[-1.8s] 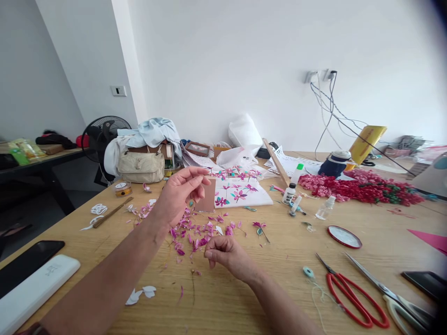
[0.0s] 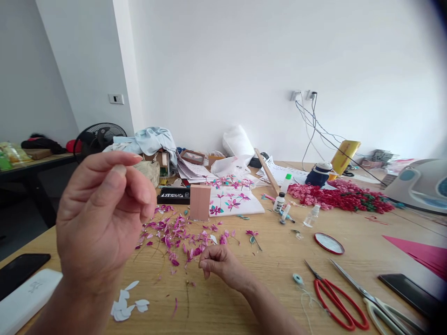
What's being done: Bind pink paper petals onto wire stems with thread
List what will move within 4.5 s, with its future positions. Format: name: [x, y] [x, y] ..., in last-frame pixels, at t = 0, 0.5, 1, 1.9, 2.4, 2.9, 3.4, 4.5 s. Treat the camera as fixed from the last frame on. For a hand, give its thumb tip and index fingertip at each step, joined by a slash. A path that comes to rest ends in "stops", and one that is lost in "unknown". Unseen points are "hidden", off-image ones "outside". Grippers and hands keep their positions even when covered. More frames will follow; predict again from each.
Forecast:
left hand: [120, 173]/[135, 158] [124, 173]/[138, 159] [134, 177]/[148, 163] [134, 178]/[153, 162] [134, 178]/[150, 162] [136, 178]/[150, 163] [132, 177]/[146, 163] unknown

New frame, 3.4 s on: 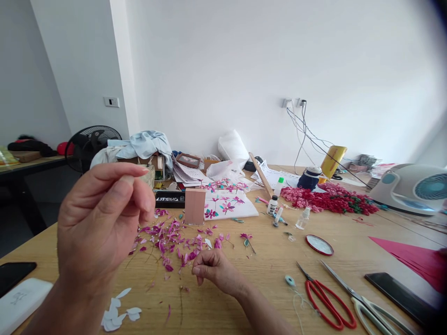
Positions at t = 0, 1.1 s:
right hand: [191, 270]/[198, 280] [198, 265]/[203, 272]

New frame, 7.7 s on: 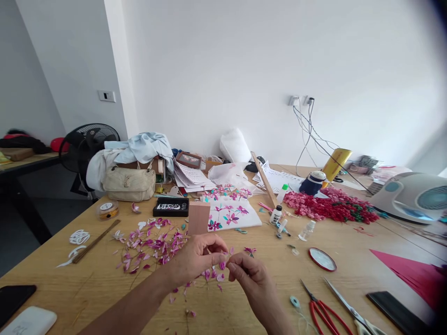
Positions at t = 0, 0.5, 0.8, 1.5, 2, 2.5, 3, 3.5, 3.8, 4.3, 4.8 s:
thin wire stem: [227, 262] [227, 258] [225, 255] [212, 244] [208, 245] [204, 247] [219, 255] [225, 257] stops
left hand: [229, 258]/[227, 260] [226, 242]/[224, 256] [231, 251]/[222, 256] [208, 239]/[205, 240] [206, 244]/[207, 248] [200, 244]/[197, 250] [158, 259]/[158, 268] [149, 264]/[153, 269] [150, 261]/[151, 267] [145, 264]/[146, 269] [146, 262]/[148, 265]
right hand: [228, 262]/[231, 278] [228, 256]/[231, 271] [226, 254]/[229, 269] [215, 244]/[217, 256] [211, 246]/[212, 256] [208, 248]/[209, 259] [221, 255]/[220, 261] [226, 259]/[227, 262] stops

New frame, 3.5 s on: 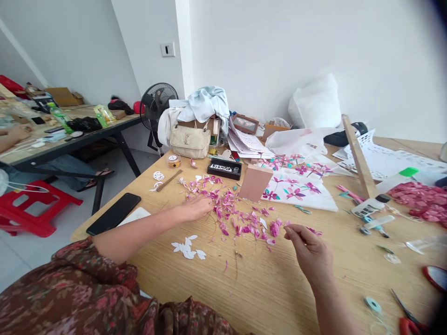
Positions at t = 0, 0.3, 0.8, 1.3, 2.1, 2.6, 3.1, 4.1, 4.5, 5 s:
white paper petal: hidden hidden hidden hidden hidden hidden [200, 253] [203, 238] [203, 234] [203, 240]
left hand: [206, 208]/[209, 213] [207, 206]/[207, 211] [203, 207]/[204, 210] [206, 206]/[207, 208] [215, 238]/[219, 241] [202, 240]/[210, 239] [198, 254]/[202, 252] [200, 237]/[205, 240] [201, 233]/[206, 237] [199, 241]/[204, 244]

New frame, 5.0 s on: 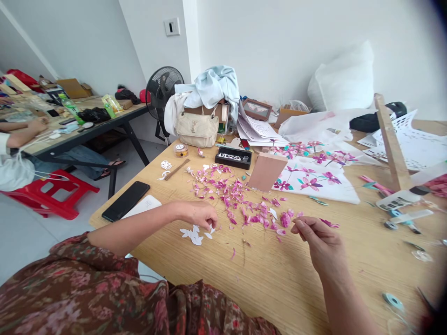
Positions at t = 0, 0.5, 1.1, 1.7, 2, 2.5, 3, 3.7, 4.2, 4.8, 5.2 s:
thin wire stem: [293, 220] [294, 219] [293, 221] [292, 221] [293, 221] [293, 220] [291, 220] [302, 179] [297, 176] stops
white paper petal: [211, 228] [211, 227] [211, 225] [210, 227] [210, 226] [210, 225] [219, 219] [297, 178] [289, 165] [296, 171] [296, 172]
left hand: [207, 229]/[212, 231] [209, 236]/[210, 236] [206, 224]/[216, 224] [208, 226]/[209, 228] [207, 225]/[210, 227] [208, 226]/[208, 228] [216, 220]/[220, 224] [297, 174]/[294, 176] [288, 160]/[294, 162] [297, 168]/[296, 169] [299, 168]/[291, 173]
right hand: [295, 222]/[293, 227] [296, 221]/[294, 227] [297, 222]/[293, 227] [295, 222]/[294, 228] [295, 222]/[293, 228] [295, 223]/[293, 228] [294, 221]/[293, 230] [307, 179]/[301, 189] [301, 176]/[296, 187] [299, 179]/[297, 192] [299, 179]/[295, 192]

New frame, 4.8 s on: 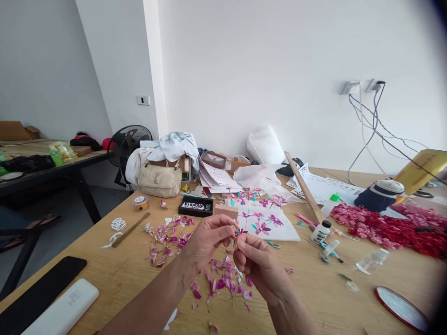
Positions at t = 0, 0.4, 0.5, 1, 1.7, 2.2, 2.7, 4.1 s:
white paper petal: [236, 231] [235, 232] [235, 232] [233, 236] [231, 221] [239, 232] [241, 239] [242, 238]
left hand: [235, 228]/[237, 228] [236, 228]/[233, 232] [235, 228]/[232, 233] [231, 225]/[230, 232] [233, 224]/[235, 212] [239, 231]/[245, 227] [242, 237]/[250, 232] [244, 236]/[241, 242]
right hand: [238, 239]/[241, 251] [238, 240]/[240, 251] [237, 240]/[239, 252] [234, 240]/[239, 256] [247, 232]/[246, 241] [246, 232]/[244, 237] [243, 234]/[243, 242] [243, 235]/[241, 245]

